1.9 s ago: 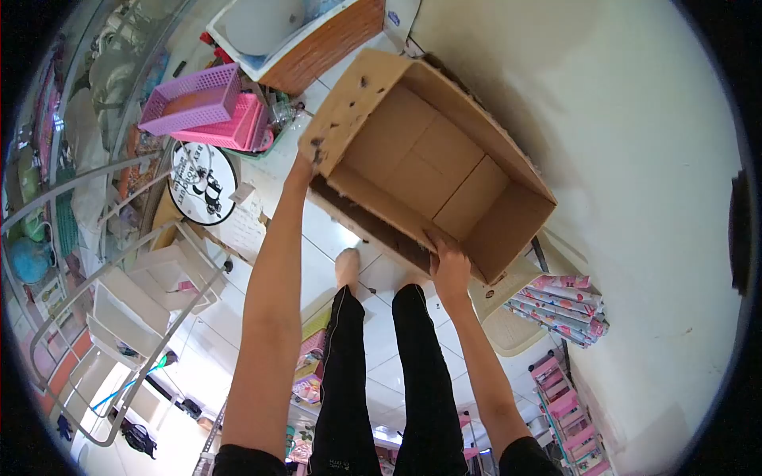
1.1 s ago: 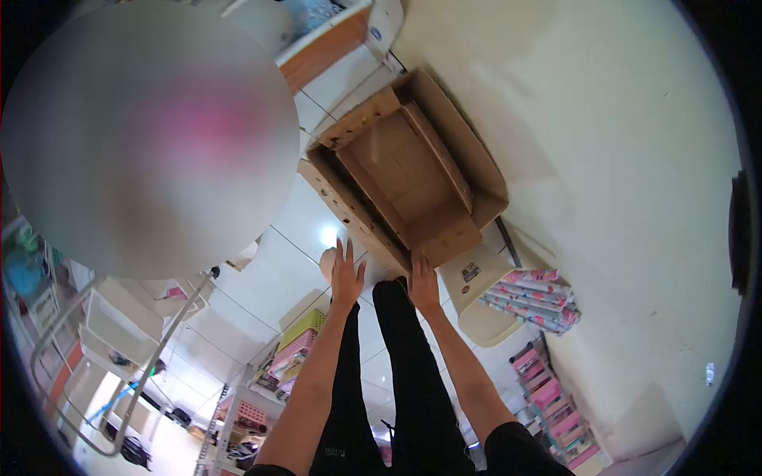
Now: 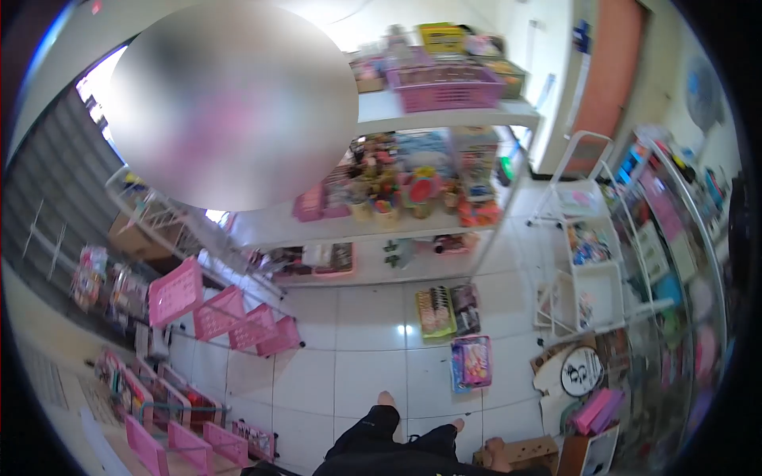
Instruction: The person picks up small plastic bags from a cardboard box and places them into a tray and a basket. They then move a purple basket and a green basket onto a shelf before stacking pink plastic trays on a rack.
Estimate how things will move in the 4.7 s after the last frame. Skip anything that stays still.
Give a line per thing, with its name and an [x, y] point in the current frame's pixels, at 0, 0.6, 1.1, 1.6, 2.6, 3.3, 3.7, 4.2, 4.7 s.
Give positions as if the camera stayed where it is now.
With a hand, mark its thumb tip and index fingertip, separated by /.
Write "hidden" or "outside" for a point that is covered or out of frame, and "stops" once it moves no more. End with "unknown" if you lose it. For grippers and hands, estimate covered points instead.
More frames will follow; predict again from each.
empty purple basket: hidden hidden [183, 153] [183, 153] [212, 232] [241, 230] [253, 251] [364, 319] [429, 378]
left hand: [312, 449]/[309, 449] [282, 351]/[277, 348] [204, 246]/[201, 248] [144, 174]/[148, 173] [178, 242]/[179, 236] [207, 227]/[210, 217] [221, 251]/[224, 242] [341, 293]/[348, 283] [414, 355]/[421, 349]
right hand: [484, 442]/[483, 444] [320, 261]/[319, 256] [212, 168]/[210, 147] [188, 162]/[197, 126] [233, 223]/[253, 216] [269, 228]/[271, 231] [280, 242]/[284, 245] [382, 352]/[387, 351] [437, 406]/[440, 407]

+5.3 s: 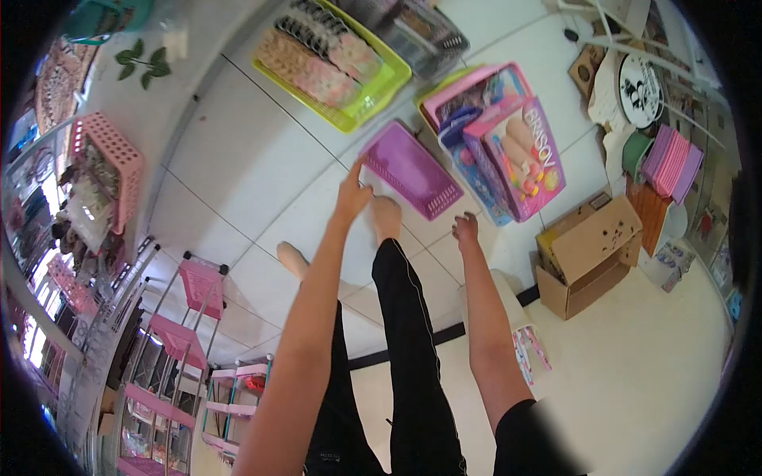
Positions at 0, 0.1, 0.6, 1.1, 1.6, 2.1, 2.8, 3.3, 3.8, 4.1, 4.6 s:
pink tiered trolley: [176, 345] [176, 345] [176, 345] [176, 345] [154, 359] [150, 354] [128, 353] [133, 351] [126, 357] [121, 352] [121, 352]
left hand: [370, 191]/[365, 155] [352, 218]/[348, 187] [274, 439]/[268, 428] [268, 458]/[274, 446] outside/[188, 469] [173, 460]/[175, 460] [141, 434]/[143, 436] [128, 428]/[127, 428] [114, 428]/[114, 427] [91, 437]/[84, 429] unknown
right hand: [456, 217]/[461, 211] [449, 222]/[449, 217] [299, 336]/[292, 328] outside/[180, 470] [157, 472]/[140, 455] [142, 454]/[131, 442] [121, 439]/[110, 426] unknown

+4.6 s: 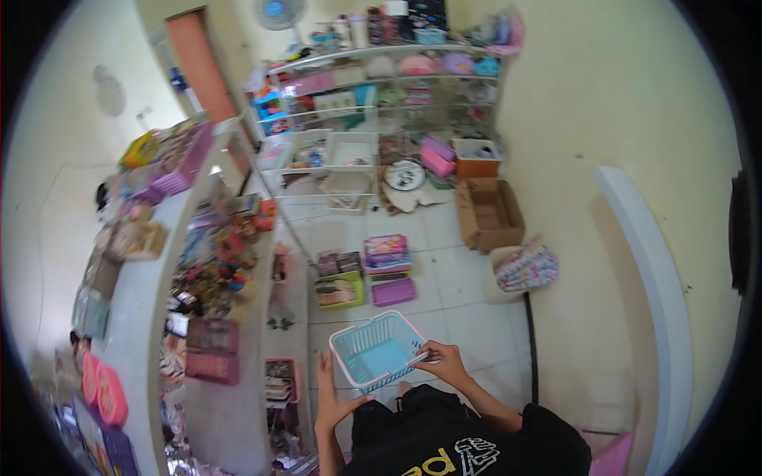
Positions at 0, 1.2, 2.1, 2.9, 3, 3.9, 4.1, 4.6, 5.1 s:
light blue basket with handles: [380, 351] [467, 133] [432, 76] [431, 16] [430, 16] [422, 25] hidden hidden hidden
left hand: [368, 392]/[320, 353] [463, 151]/[454, 137] [428, 95]/[424, 91] [427, 31]/[420, 25] [427, 34]/[418, 27] [428, 174]/[419, 176] [462, 213]/[458, 220] [453, 241]/[449, 247] [425, 284]/[419, 290]
right hand: [412, 365]/[417, 356] [481, 154]/[484, 151] [447, 90]/[447, 86] [439, 31]/[441, 26] [437, 32]/[441, 26] [403, 72]/[406, 67] [376, 101]/[373, 91] [396, 196]/[390, 193] [440, 224]/[438, 224]

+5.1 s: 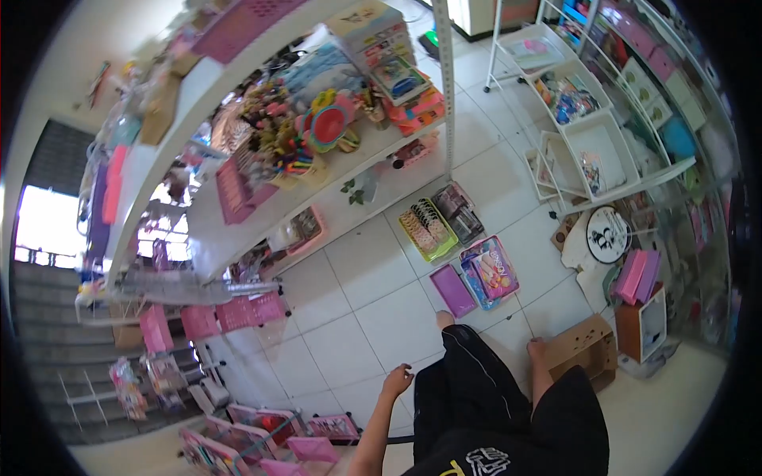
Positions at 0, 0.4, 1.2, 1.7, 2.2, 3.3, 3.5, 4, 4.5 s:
pink basket with Brasov packages: [489, 271] [489, 271] [490, 271] [482, 283] [418, 316] [206, 278] [197, 266] [190, 250] [184, 256]
left hand: [413, 375]/[408, 367] [422, 327]/[418, 325] [474, 249]/[468, 248] [464, 268]/[459, 263] [369, 316]/[378, 312] [196, 302]/[209, 298] [187, 291]/[200, 292] [197, 274]/[202, 276] [201, 276]/[204, 278]
right hand: [528, 345]/[530, 340] [509, 317]/[508, 320] [502, 298]/[504, 301] [492, 315]/[504, 315] [461, 335]/[464, 336] [226, 252]/[231, 253] [219, 233]/[222, 231] [199, 208]/[208, 207] [187, 241]/[200, 237]

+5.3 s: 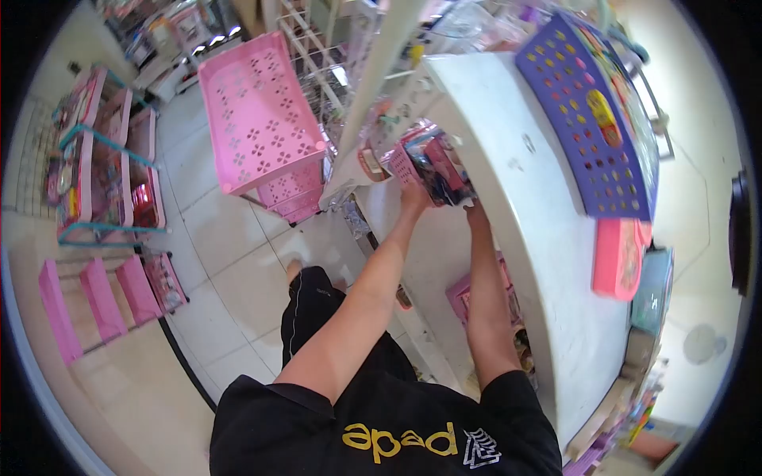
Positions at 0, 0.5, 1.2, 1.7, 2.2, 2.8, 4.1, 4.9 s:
pink basket with Brasov packages: [433, 167] [445, 177] stops
green basket of pastel packets: [370, 417] [370, 417] [370, 417] [370, 417] [361, 415] [366, 448] [422, 277] [464, 248]
left hand: [424, 180]/[411, 179] [321, 291]/[318, 295] [291, 342]/[291, 334] [346, 418]/[346, 412] [362, 399]/[361, 394] [363, 427]/[371, 419] [370, 272]/[363, 269] [429, 225]/[427, 241]
right hand: [481, 190]/[477, 186] [339, 451]/[332, 455] [293, 454]/[289, 446] [333, 445]/[329, 441] [344, 421]/[344, 422] [341, 453]/[341, 453] [387, 299]/[394, 309] [443, 257]/[437, 278]

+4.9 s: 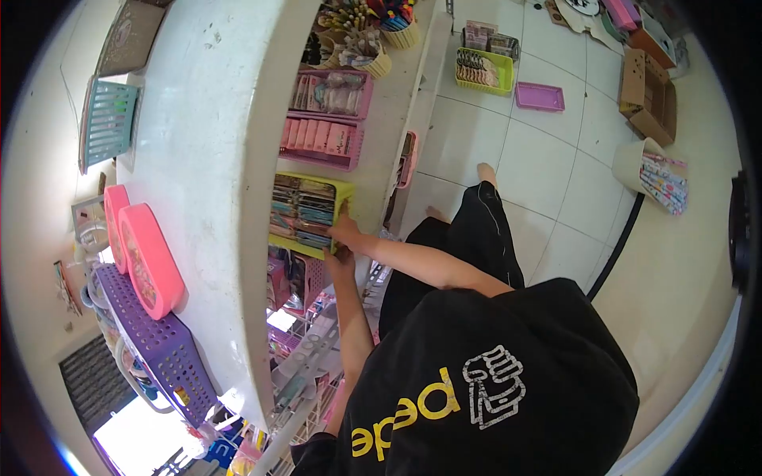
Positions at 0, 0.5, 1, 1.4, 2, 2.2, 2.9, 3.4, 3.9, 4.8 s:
green basket of pastel packets: [307, 215] [286, 209] [290, 201] stops
green basket of hair clips: [483, 70] [483, 70] [483, 70] [483, 70] [483, 70] [483, 70] [486, 67] [539, 81] [545, 191] [468, 302]
gray basket of packaged items: [492, 42] [492, 42] [492, 42] [492, 42] [492, 42] [492, 42] [505, 38] [571, 48] [570, 81] [355, 235]
left hand: [324, 244]/[336, 230] [299, 236]/[309, 227] [435, 170]/[435, 172] [467, 144]/[464, 150] [508, 90]/[507, 98] [503, 85]/[501, 93] [504, 94]/[497, 92] [567, 128]/[559, 124] [597, 218]/[579, 215] [527, 304]/[514, 302]
right hand: [327, 230]/[348, 200] [442, 196]/[436, 182] [595, 209]/[592, 206] [587, 116]/[583, 113] [536, 69]/[537, 68] [518, 56]/[521, 55] [535, 62]/[533, 62] [604, 84]/[601, 80] [612, 96]/[600, 88] [377, 181]/[375, 180]

